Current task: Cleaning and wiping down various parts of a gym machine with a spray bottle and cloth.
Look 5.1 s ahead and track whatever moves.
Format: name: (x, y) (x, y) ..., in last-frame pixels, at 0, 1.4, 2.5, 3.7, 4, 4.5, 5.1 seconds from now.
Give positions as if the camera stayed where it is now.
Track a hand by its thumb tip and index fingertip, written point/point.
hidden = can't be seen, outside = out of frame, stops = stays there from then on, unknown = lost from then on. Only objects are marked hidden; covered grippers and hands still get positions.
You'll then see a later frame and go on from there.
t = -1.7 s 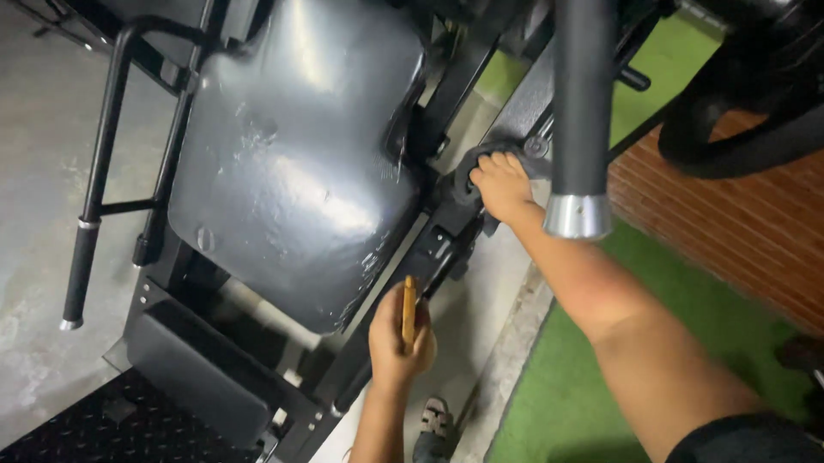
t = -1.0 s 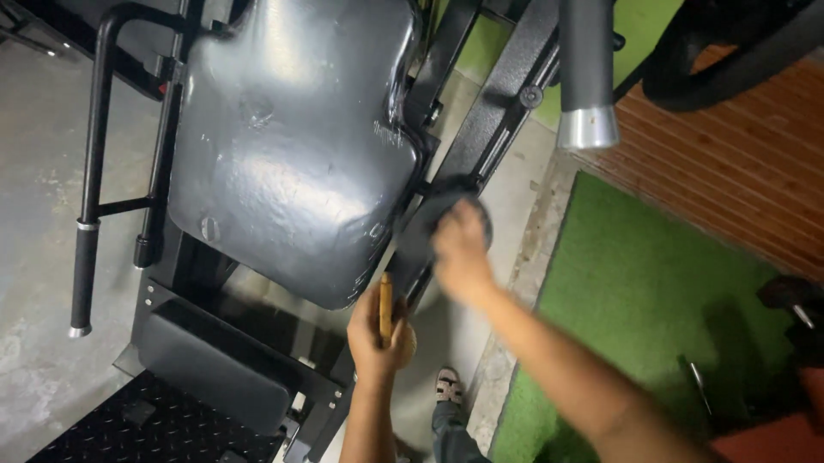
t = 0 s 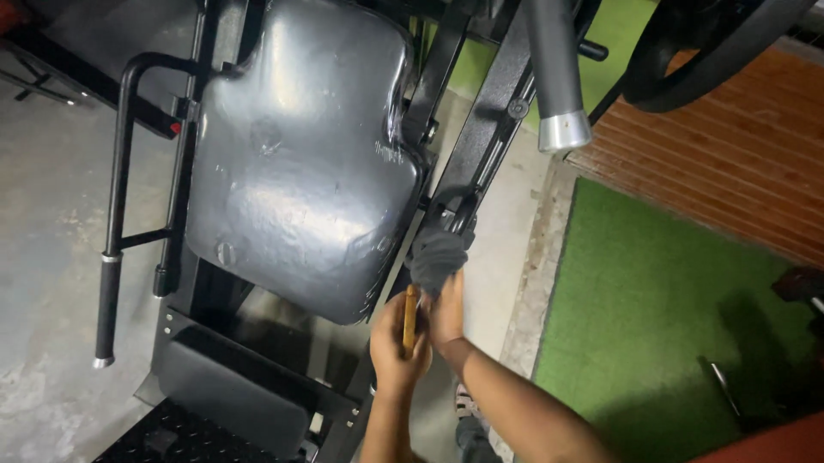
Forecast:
yellow spray bottle: (409, 322) (460, 290) (391, 361) (398, 373) (411, 371) (445, 374) (458, 357)
dark grey cloth: (436, 255) (479, 215) (425, 258) (436, 258) (430, 267) (425, 299) (480, 238)
left hand: (420, 323)/(409, 292) (468, 287)/(458, 264) (401, 358)/(388, 337) (407, 372)/(389, 349) (421, 368)/(399, 349) (446, 362)/(432, 353) (465, 345)/(446, 339)
right hand: (430, 290)/(433, 258) (482, 199)/(491, 179) (434, 280)/(424, 261) (423, 286)/(409, 264) (423, 290)/(410, 271) (415, 336)/(404, 333) (481, 228)/(460, 220)

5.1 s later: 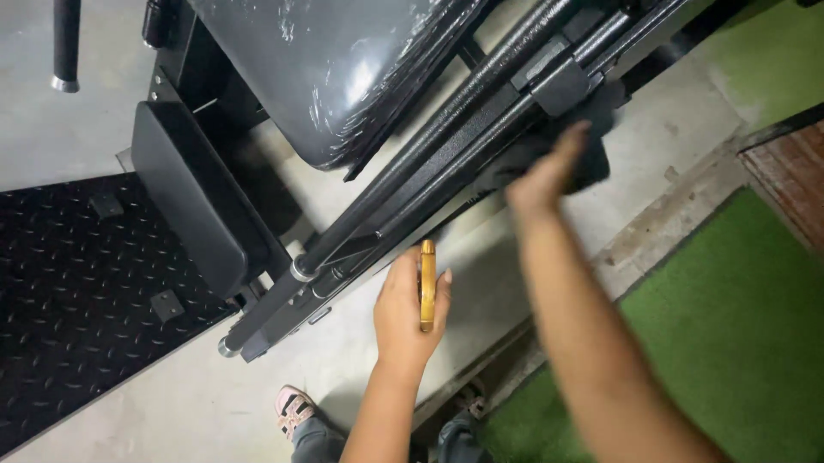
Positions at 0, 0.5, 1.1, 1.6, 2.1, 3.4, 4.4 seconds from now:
yellow spray bottle: (426, 287) (415, 303) (415, 305) (354, 338) (340, 356) (344, 320) (251, 379)
dark grey cloth: (566, 152) (448, 216) (461, 208) (447, 192) (435, 217) (364, 205) (279, 311)
left hand: (446, 276)/(423, 251) (429, 293)/(407, 271) (428, 300)/(407, 276) (365, 340)/(339, 312) (350, 355)/(327, 326) (354, 317)/(338, 300) (260, 371)/(235, 358)
right hand: (577, 131)/(550, 113) (483, 181)/(475, 174) (498, 157)/(485, 149) (455, 165)/(500, 145) (418, 215)/(421, 209) (400, 217)/(391, 179) (281, 308)/(251, 304)

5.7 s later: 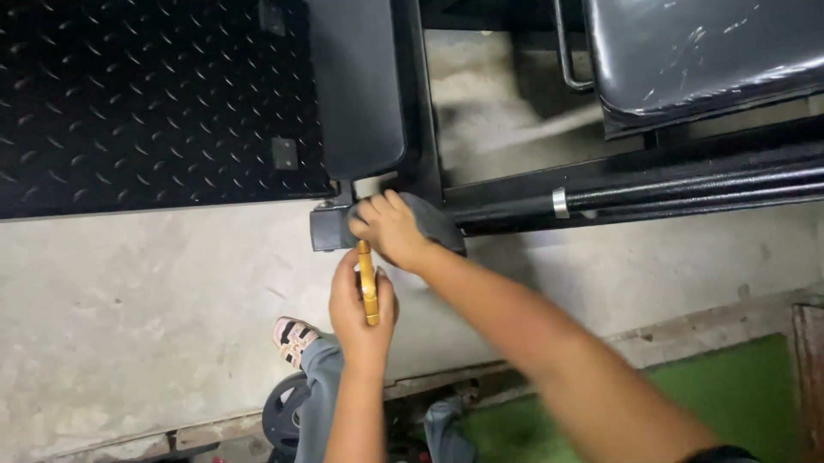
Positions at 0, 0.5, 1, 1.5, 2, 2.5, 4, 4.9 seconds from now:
yellow spray bottle: (368, 284) (405, 297) (424, 298) (456, 303) (449, 314) (356, 294) (402, 278) (478, 296)
dark grey cloth: (418, 221) (526, 194) (447, 210) (513, 191) (510, 187) (452, 189) (433, 201) (509, 260)
left hand: (379, 275)/(357, 252) (415, 287)/(400, 266) (434, 290)/(417, 269) (467, 298)/(454, 272) (464, 311)/(447, 285) (367, 288)/(353, 265) (413, 281)/(401, 251) (490, 296)/(479, 270)
right hand: (367, 234)/(362, 226) (530, 244)/(529, 237) (432, 221)/(435, 203) (525, 235)/(513, 213) (514, 219)/(503, 206) (433, 232)/(426, 211) (454, 234)/(451, 216) (535, 271)/(535, 267)

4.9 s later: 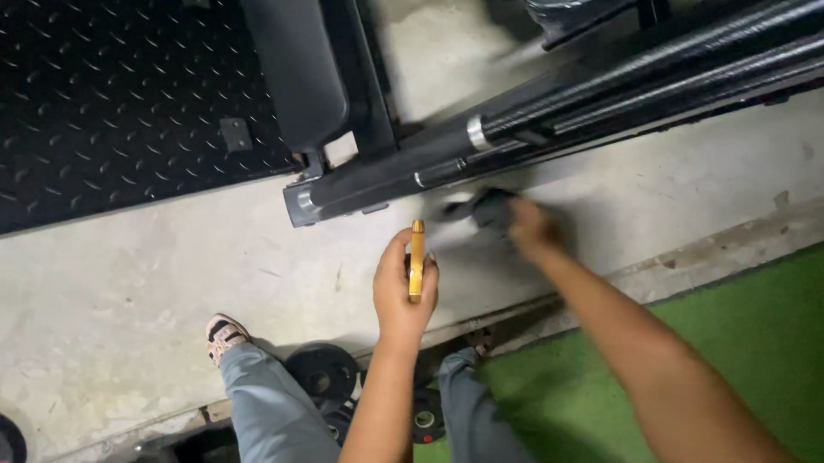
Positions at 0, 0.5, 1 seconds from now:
yellow spray bottle: (416, 261) (442, 260) (460, 245)
dark grey cloth: (487, 212) (557, 171) (483, 189)
left hand: (429, 259)/(415, 234) (458, 253)/(445, 230) (474, 240)/(464, 217)
right hand: (515, 220)/(516, 216) (587, 148)/(556, 130) (504, 159)/(498, 155)

